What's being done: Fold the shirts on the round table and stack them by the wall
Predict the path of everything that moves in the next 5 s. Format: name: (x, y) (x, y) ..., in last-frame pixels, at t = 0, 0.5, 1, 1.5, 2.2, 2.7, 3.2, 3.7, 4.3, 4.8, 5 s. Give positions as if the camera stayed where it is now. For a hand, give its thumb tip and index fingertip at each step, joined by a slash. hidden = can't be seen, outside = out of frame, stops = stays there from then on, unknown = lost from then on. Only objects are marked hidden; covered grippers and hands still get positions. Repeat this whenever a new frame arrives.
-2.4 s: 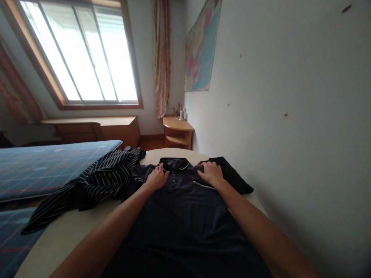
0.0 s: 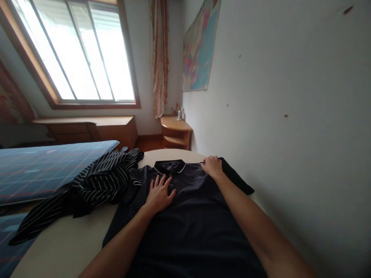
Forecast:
dark navy polo shirt with white trim: (180, 216) (181, 215) (178, 215) (179, 210) (180, 218) (177, 226) (176, 219) stops
left hand: (175, 190)/(171, 177) (175, 185)/(171, 173) (176, 170)/(176, 163) (180, 166)/(183, 162) (178, 180)/(177, 174) (175, 191)/(170, 178) unknown
right hand: (203, 163)/(204, 163) (199, 159)/(199, 157) (184, 187)/(185, 178) (185, 185)/(186, 180) (185, 191)/(187, 180) (186, 190)/(189, 182) (211, 165)/(218, 166) (222, 167)/(218, 162) (216, 167)/(209, 155) (195, 188)/(187, 178) (204, 191)/(194, 180)

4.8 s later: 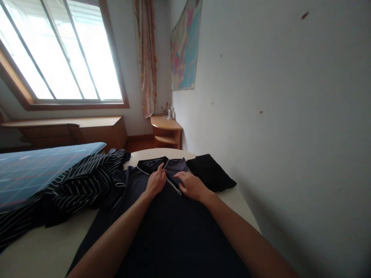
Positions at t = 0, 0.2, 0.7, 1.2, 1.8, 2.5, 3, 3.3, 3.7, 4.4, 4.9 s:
dark navy polo shirt with white trim: (163, 216) (163, 217) (163, 217) (160, 215) (159, 212) (162, 215) (164, 220) (163, 220) (160, 220) (157, 221) (156, 225)
left hand: (164, 171)/(166, 164) (167, 173)/(167, 168) (167, 177)/(168, 178) (168, 179)/(170, 177) (166, 179)/(166, 172) (167, 175)/(165, 169) (181, 192)/(179, 179) (179, 191)/(178, 180) (174, 185)/(177, 175) (173, 184)/(171, 178) (173, 184)/(173, 181)
right hand: (180, 185)/(172, 176) (189, 188)/(180, 178) (196, 182)/(194, 183) (174, 170)/(177, 162) (165, 167)/(169, 161) (195, 176)/(193, 174) (196, 177)/(196, 176) (197, 175)/(195, 174) (188, 173)/(186, 171) (177, 208)/(183, 206) (188, 215)/(190, 213)

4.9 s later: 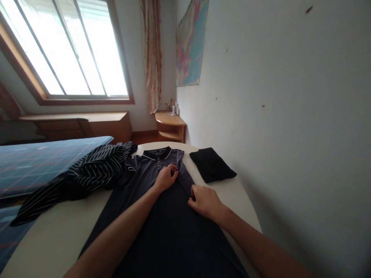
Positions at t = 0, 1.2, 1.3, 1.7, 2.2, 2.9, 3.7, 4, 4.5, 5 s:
dark navy polo shirt with white trim: (162, 205) (155, 207) (155, 208) (155, 208) (158, 206) (157, 209) (156, 210) (156, 211) (156, 213) (157, 214)
left hand: (177, 172)/(177, 170) (166, 170)/(166, 169) (166, 170)/(166, 169) (166, 172)/(168, 167) (169, 172)/(170, 163) (167, 176)/(170, 169) (167, 178)/(169, 170) (168, 179)/(169, 170) (169, 185)/(172, 175) (173, 193)/(175, 180)
right hand: (191, 198)/(193, 197) (165, 224)/(173, 216) (167, 223)/(174, 218) (172, 225)/(165, 224) (181, 211)/(170, 215) (182, 230)/(176, 233) (186, 264)/(179, 259) (184, 271)/(165, 248) outside/(146, 253) (168, 256)/(155, 240)

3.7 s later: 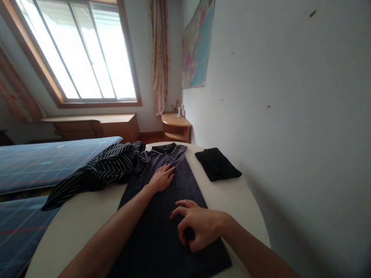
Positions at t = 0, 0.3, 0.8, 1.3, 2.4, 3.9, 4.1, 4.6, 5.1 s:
dark navy polo shirt with white trim: (164, 203) (164, 204) (164, 205) (165, 207) (165, 200) (164, 193) stops
left hand: (173, 175)/(175, 167) (174, 176)/(176, 168) (175, 181)/(178, 172) (179, 189)/(181, 177) unknown
right hand: (191, 250)/(185, 245) (190, 256)/(172, 235) outside/(156, 237) (176, 240)/(164, 226) (195, 152)/(194, 152) (186, 149)/(182, 148) (188, 147)/(185, 146) (178, 155)/(183, 150) (184, 151)/(185, 150)

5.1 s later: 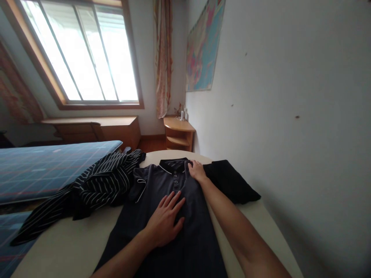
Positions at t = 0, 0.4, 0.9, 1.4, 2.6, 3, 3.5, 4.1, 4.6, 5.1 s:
dark navy polo shirt with white trim: (166, 222) (167, 220) (167, 220) (170, 222) (174, 230) (174, 228) (173, 223) (175, 218) (176, 217) (177, 216)
left hand: (182, 219)/(186, 199) (182, 219)/(186, 198) (182, 218)/(187, 198) (187, 214)/(189, 195) (154, 192)/(152, 181) (147, 188)/(144, 178) (143, 190)/(147, 177) (144, 187)/(144, 181) (142, 183)/(144, 175) (148, 187)/(147, 181)
right hand: (189, 164)/(190, 161) (191, 159)/(189, 158) (191, 160)/(188, 158) (184, 181)/(189, 173) (189, 180)/(192, 173) (187, 181)/(190, 174) (165, 174)/(166, 165) (154, 172)/(161, 162) (160, 165)/(162, 162) (167, 159)/(165, 161)

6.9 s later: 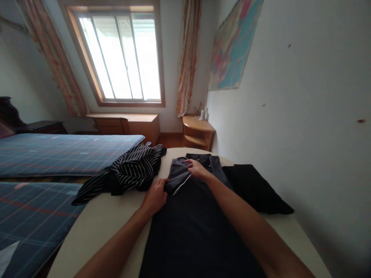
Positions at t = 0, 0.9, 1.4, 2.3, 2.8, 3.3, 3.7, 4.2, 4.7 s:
dark navy polo shirt with white trim: (197, 218) (197, 212) (197, 212) (196, 215) (195, 216) (196, 214) (195, 215) (207, 218) (212, 221)
left hand: (162, 191)/(170, 181) (161, 186)/(167, 185) (161, 185)/(167, 185) (161, 183)/(163, 182) (163, 182)/(161, 178) (165, 182)/(165, 182) (171, 180)/(170, 182) (196, 180)/(195, 181) (203, 212)/(200, 194)
right hand: (189, 171)/(184, 163) (173, 160)/(172, 158) (174, 157)/(173, 154) (170, 174)/(173, 166) (167, 168)/(172, 166) (168, 172)/(167, 164) (172, 169)/(169, 163) (190, 163)/(187, 156) (202, 176)/(198, 175)

